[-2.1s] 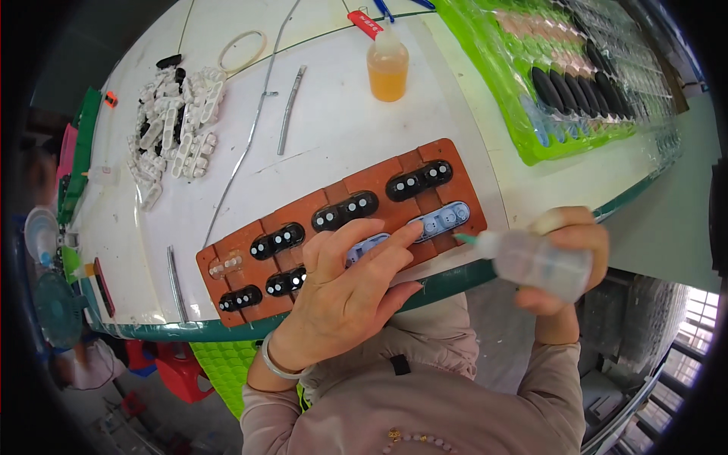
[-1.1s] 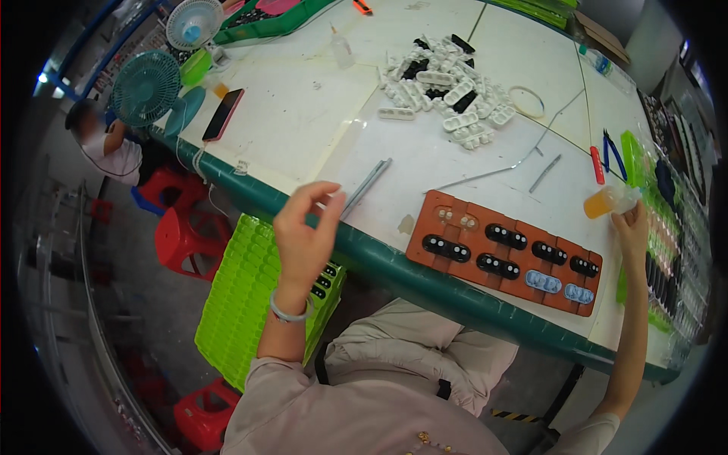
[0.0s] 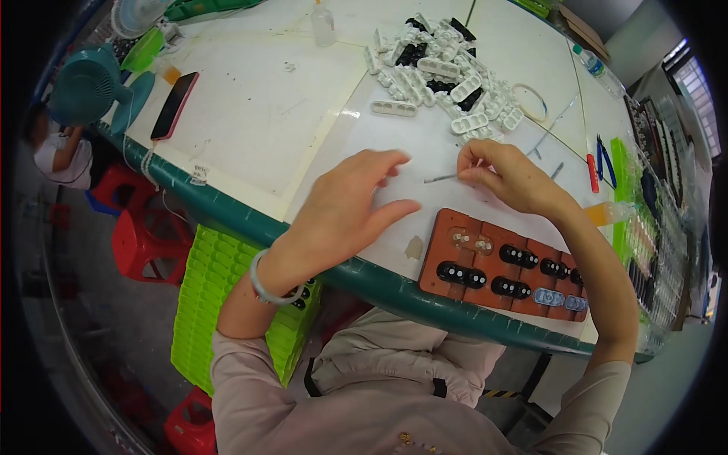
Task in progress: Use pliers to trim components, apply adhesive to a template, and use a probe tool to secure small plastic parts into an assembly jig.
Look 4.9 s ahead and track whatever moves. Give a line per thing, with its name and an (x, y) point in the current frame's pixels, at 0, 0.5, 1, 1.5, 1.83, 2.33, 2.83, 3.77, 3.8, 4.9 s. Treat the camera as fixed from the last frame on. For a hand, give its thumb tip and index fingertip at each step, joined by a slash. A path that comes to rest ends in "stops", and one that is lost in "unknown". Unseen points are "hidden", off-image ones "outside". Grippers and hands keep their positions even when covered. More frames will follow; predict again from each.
thin metal probe tool: (469, 174) (435, 141) (409, 137) (413, 142) (384, 102) (527, 177) (591, 244) (578, 264) (578, 261) (560, 307)
left hand: (409, 204)/(402, 163) (457, 141)/(451, 133) (435, 145)/(430, 139) (450, 156)/(448, 147) (410, 111)/(406, 99) (537, 206)/(537, 193) (587, 278)/(588, 271) (577, 279)/(585, 279) (576, 279)/(585, 279) (570, 279)/(585, 282)
right hand: (468, 179)/(469, 173) (483, 160)/(470, 154) (460, 161)/(451, 154) (469, 166)/(454, 160) (471, 180)/(465, 169) (605, 301)/(611, 289) (577, 306)/(583, 290) (569, 311)/(581, 292) (569, 310)/(581, 292) (561, 314)/(572, 290)

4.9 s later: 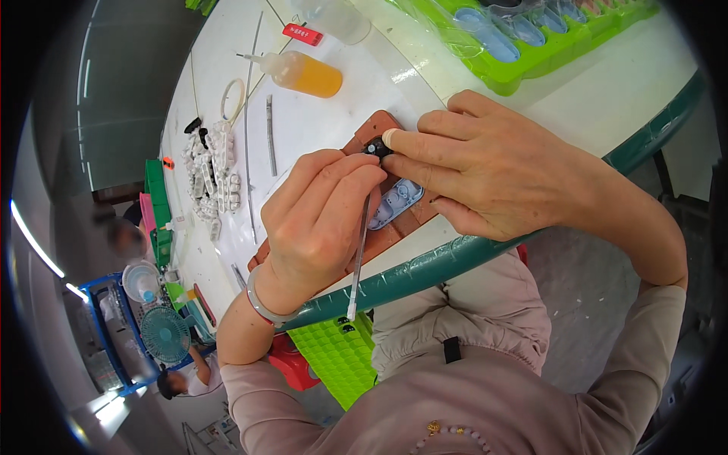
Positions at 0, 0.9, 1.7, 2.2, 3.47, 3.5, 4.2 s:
thin metal probe tool: (361, 245) (325, 244) (310, 267) (286, 177) (301, 203) (303, 212) (334, 264)
left hand: (362, 185)/(371, 167) (353, 191)/(364, 177) (352, 213)/(365, 200) (343, 185)/(345, 179) (343, 190)/(342, 179) (343, 192)/(342, 180) (347, 217)/(351, 195)
right hand: (450, 200)/(413, 167) (443, 208)/(412, 175) (457, 197)/(411, 162) (462, 206)/(423, 158) (420, 231)/(388, 190) (420, 232)/(389, 190) (395, 236)/(393, 202)

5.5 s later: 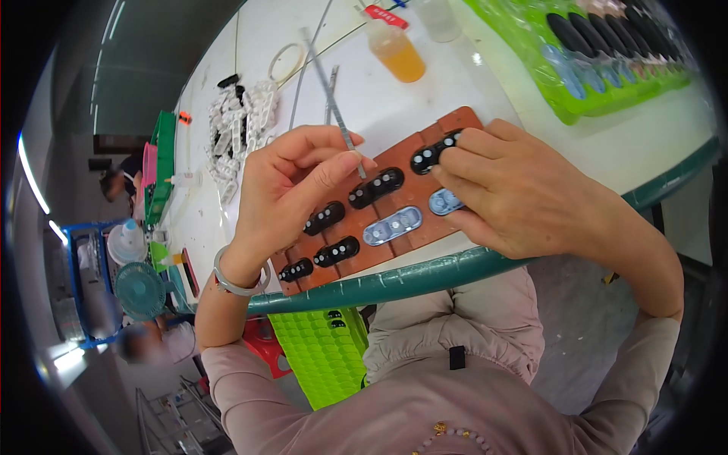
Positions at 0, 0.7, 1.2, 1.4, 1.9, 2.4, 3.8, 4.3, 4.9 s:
thin metal probe tool: (333, 105) (344, 170) (347, 171) (348, 202) (332, 194) (318, 194) (335, 193) (313, 223) (313, 205)
left hand: (348, 164)/(353, 146) (380, 190)/(385, 180) (381, 193)/(382, 184) (377, 193)/(381, 183) (370, 196)/(374, 188) (353, 208)/(354, 197) (359, 207)/(359, 198) (346, 214)/(346, 204) (330, 221)/(332, 212)
right hand: (463, 215)/(452, 181) (462, 226)/(440, 197) (432, 239)/(434, 203) (429, 241)/(434, 207) (448, 241)/(418, 193) (445, 246)/(412, 193) (409, 259)/(408, 220) (413, 288)/(391, 213) (402, 277)/(378, 230)

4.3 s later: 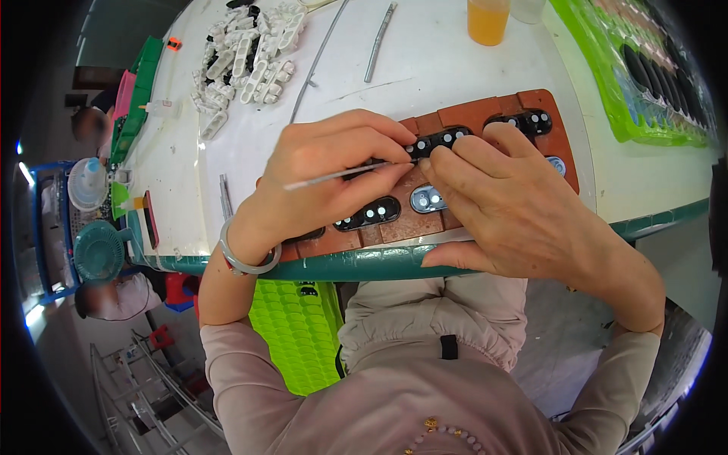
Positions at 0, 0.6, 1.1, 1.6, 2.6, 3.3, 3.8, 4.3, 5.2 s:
thin metal probe tool: (345, 173) (342, 151) (338, 153) (331, 145) (320, 167) (335, 174) (317, 191) (290, 188) (313, 186)
left hand: (390, 169)/(394, 157) (360, 174)/(365, 164) (362, 172)/(366, 164) (360, 169)/(362, 162) (362, 174)/(360, 163) (360, 178)/(365, 167) (351, 179)/(360, 169) (329, 189)/(331, 177) (334, 187)/(335, 174)
right hand: (448, 268)/(442, 179) (440, 254)/(432, 195) (413, 254)/(409, 188) (409, 257)/(395, 185) (410, 258)/(395, 187) (406, 254)/(408, 200) (408, 255)/(393, 184) (403, 251)/(404, 192) (385, 259)/(388, 211)

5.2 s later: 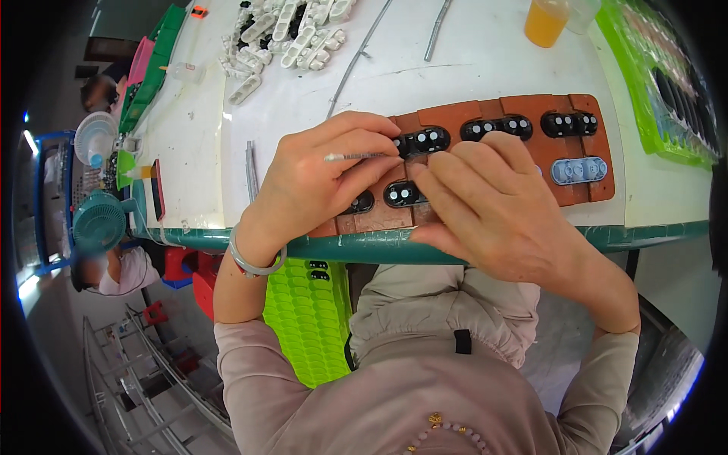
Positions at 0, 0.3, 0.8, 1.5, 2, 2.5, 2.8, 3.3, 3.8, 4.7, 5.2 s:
thin metal probe tool: (362, 156) (342, 152) (255, 114) (549, 151) (557, 152) (569, 150) (561, 144) (526, 149) (529, 157) (484, 139) (494, 156)
left hand: (384, 160)/(388, 146) (381, 158)/(384, 150) (293, 110)/(296, 103) (584, 186)/(584, 175) (574, 169)/(576, 160) (577, 171)/(586, 159) (572, 169)/(577, 156) (547, 177)/(551, 167) (544, 179)/(548, 165) (512, 170)/(520, 158) (503, 179)/(507, 173)
right hand: (430, 241)/(441, 190) (421, 236)/(439, 187) (410, 238)/(438, 210) (589, 227)/(608, 203) (570, 228)/(586, 190) (567, 228)/(583, 186) (567, 229)/(582, 184) (572, 223)/(586, 194) (551, 231)/(564, 208) (551, 219)/(561, 197) (555, 228)/(570, 192)

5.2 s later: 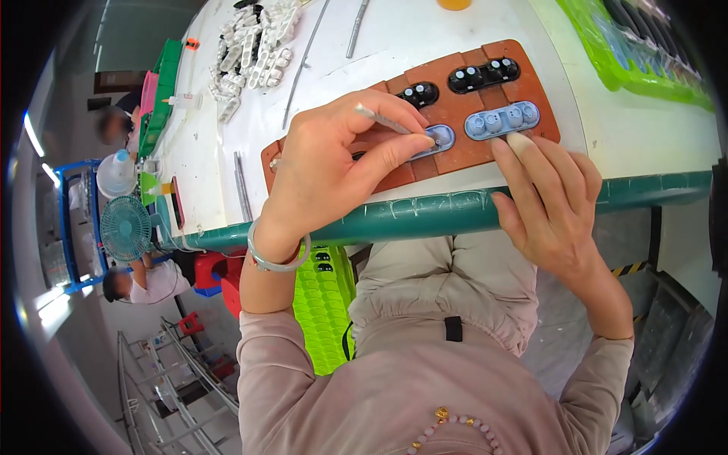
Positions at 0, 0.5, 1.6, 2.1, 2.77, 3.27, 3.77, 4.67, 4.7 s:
thin metal probe tool: (395, 125) (363, 104) (337, 165) (282, 177) (318, 174) (307, 178) (286, 174) (286, 191) (288, 192)
left hand: (411, 144)/(414, 139) (389, 126)/(390, 122) (346, 175)/(344, 167) (302, 181)/(300, 176) (327, 185)/(323, 176) (320, 184)/(317, 180) (299, 183)/(296, 180) (301, 197)/(291, 189) (302, 197)/(291, 189)
right hand: (509, 191)/(506, 146) (467, 198)/(453, 164) (408, 219)/(389, 182) (408, 218)/(388, 178) (390, 228)/(371, 191) (386, 234)/(362, 192) (392, 231)/(365, 189) (362, 245)/(339, 203) (362, 244)/(339, 202)

